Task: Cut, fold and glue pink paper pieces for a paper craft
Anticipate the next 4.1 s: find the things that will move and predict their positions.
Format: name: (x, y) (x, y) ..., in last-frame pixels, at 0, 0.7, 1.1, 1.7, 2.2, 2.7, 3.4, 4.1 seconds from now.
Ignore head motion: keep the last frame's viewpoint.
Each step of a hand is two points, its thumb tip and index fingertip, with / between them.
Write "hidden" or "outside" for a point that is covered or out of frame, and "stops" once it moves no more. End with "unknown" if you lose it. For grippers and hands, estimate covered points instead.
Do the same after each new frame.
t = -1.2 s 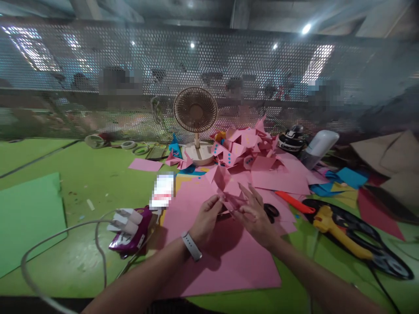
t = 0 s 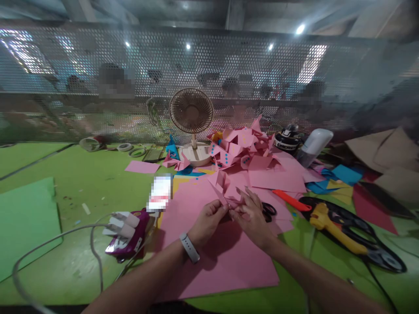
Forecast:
folded pink paper piece: (225, 190) (225, 190) (221, 189) (219, 188) (220, 189) (225, 192) (232, 196) (235, 203)
left hand: (231, 206)/(235, 208) (230, 206)/(235, 207) (228, 202)/(232, 202) (224, 201)/(226, 205) (225, 200)/(225, 205) (225, 201)/(226, 203) (233, 215)/(227, 221) (227, 225)/(222, 228)
right hand: (232, 212)/(234, 217) (232, 213)/(234, 217) (233, 211)/(234, 210) (229, 209)/(229, 219) (231, 208)/(231, 216) (238, 207)/(242, 220) (234, 215)/(240, 225) (243, 198)/(243, 211)

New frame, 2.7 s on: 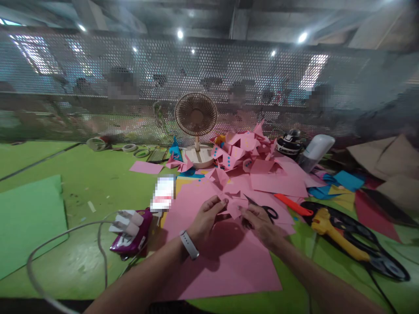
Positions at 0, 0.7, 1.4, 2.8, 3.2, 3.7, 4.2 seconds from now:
folded pink paper piece: (228, 194) (235, 198) (238, 205) (225, 205) (228, 196) (231, 196) (238, 200)
left hand: (228, 202)/(229, 204) (236, 216)/(229, 222) (229, 226)/(224, 229) (217, 197)/(219, 181) (209, 193)/(214, 182) (211, 193)/(217, 185) (215, 204)/(212, 212)
right hand: (240, 208)/(244, 222) (236, 217)/(242, 227) (246, 200)/(246, 213) (232, 221)/(229, 217) (245, 202)/(241, 195) (250, 198)/(246, 194) (259, 193)/(248, 196)

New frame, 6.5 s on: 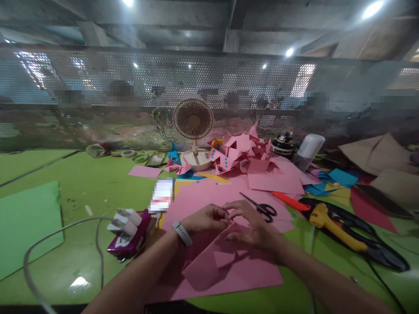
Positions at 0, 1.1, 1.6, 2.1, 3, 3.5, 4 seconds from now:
folded pink paper piece: (213, 253) (226, 202) (222, 199) (221, 197) (220, 198) stops
yellow hot glue gun: (332, 227) (332, 227) (332, 227) (324, 216) (258, 186) (248, 208) (242, 222)
left hand: (234, 228)/(230, 232) (210, 207)/(206, 208) (207, 211)/(204, 208) (209, 208)/(205, 203) (211, 210)/(206, 206) (215, 210)/(211, 205) (215, 213)/(212, 202)
right hand: (230, 239)/(229, 221) (253, 187)/(251, 185) (332, 184)/(329, 180) (329, 227)/(330, 216) (255, 197)/(251, 199) (246, 220)/(242, 213) (247, 227)/(240, 219)

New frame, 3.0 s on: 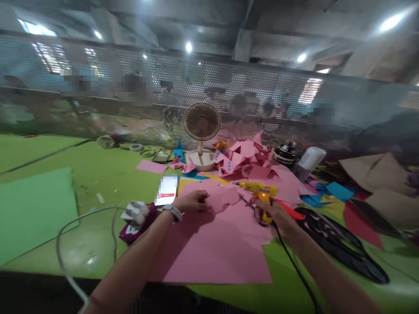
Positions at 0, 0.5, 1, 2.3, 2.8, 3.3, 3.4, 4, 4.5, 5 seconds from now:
folded pink paper piece: (222, 199) (223, 202) (222, 201) (223, 204) (226, 203) (227, 203) (230, 204) (230, 207) (228, 209) (226, 208)
yellow hot glue gun: (259, 192) (247, 209) (239, 219) (237, 218) (238, 217) (250, 210) (266, 202) (335, 232) (302, 223) (302, 223)
left hand: (213, 209)/(209, 204) (218, 209)/(214, 204) (217, 212)/(215, 202) (221, 216)/(219, 206) (222, 215)/(219, 205) (222, 214)/(219, 203) (222, 212)/(218, 203) (217, 214)/(215, 205) (214, 218)/(215, 209) (210, 220)/(212, 212)
right hand: (255, 201)/(251, 203) (245, 221)/(242, 215) (246, 227)/(240, 220) (246, 226)/(239, 218) (246, 228)/(239, 217) (254, 220)/(250, 211) (263, 211)/(263, 202) (331, 237)/(336, 227) (339, 236)/(340, 230) (217, 188)/(214, 180)

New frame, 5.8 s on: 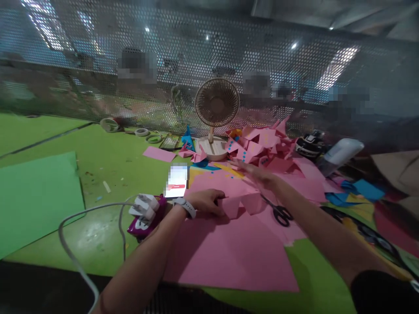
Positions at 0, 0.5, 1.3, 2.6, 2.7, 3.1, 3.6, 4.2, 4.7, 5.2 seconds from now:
folded pink paper piece: (241, 205) (244, 199) (239, 193) (242, 201) (236, 190) (231, 204) stops
left hand: (225, 218)/(226, 209) (232, 197)/(226, 192) (241, 187)/(240, 192) (237, 193)/(236, 196) (231, 191)/(230, 193) (223, 211)/(225, 202) (223, 212)/(224, 207) (225, 212)/(224, 207) (228, 209)/(226, 207) (231, 207)/(226, 207)
right hand: (238, 162)/(228, 161) (253, 176)/(248, 173) (242, 185)/(238, 181) (243, 192)/(242, 194) (242, 193)/(241, 194) (234, 204)/(234, 204) (233, 205)/(232, 205) (233, 203)/(230, 205) (231, 203)/(230, 206) (231, 203)/(230, 202)

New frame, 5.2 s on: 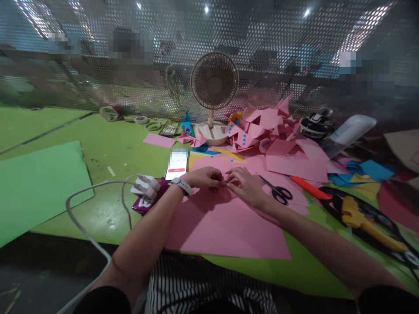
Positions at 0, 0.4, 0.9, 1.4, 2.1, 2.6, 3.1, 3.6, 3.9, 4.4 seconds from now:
folded pink paper piece: (227, 185) (228, 184) (229, 182) (236, 172) (239, 172) (239, 171) (240, 170) (236, 163) (240, 163) (243, 165)
yellow hot glue gun: (365, 222) (365, 222) (365, 222) (365, 222) (365, 222) (331, 208) (296, 192) (259, 177) (257, 180) (252, 184)
left hand: (227, 187)/(222, 187) (227, 187)/(223, 187) (231, 180)/(222, 185) (228, 178)/(228, 164) (226, 172)/(224, 166) (225, 171)/(223, 166) (226, 169)/(224, 166) (225, 164)/(223, 164) (229, 165)/(229, 165) (231, 167)/(232, 165)
right hand: (228, 184)/(227, 183) (230, 179)/(230, 178) (232, 176)/(229, 176) (240, 164)/(236, 162) (369, 194)/(367, 182) unknown

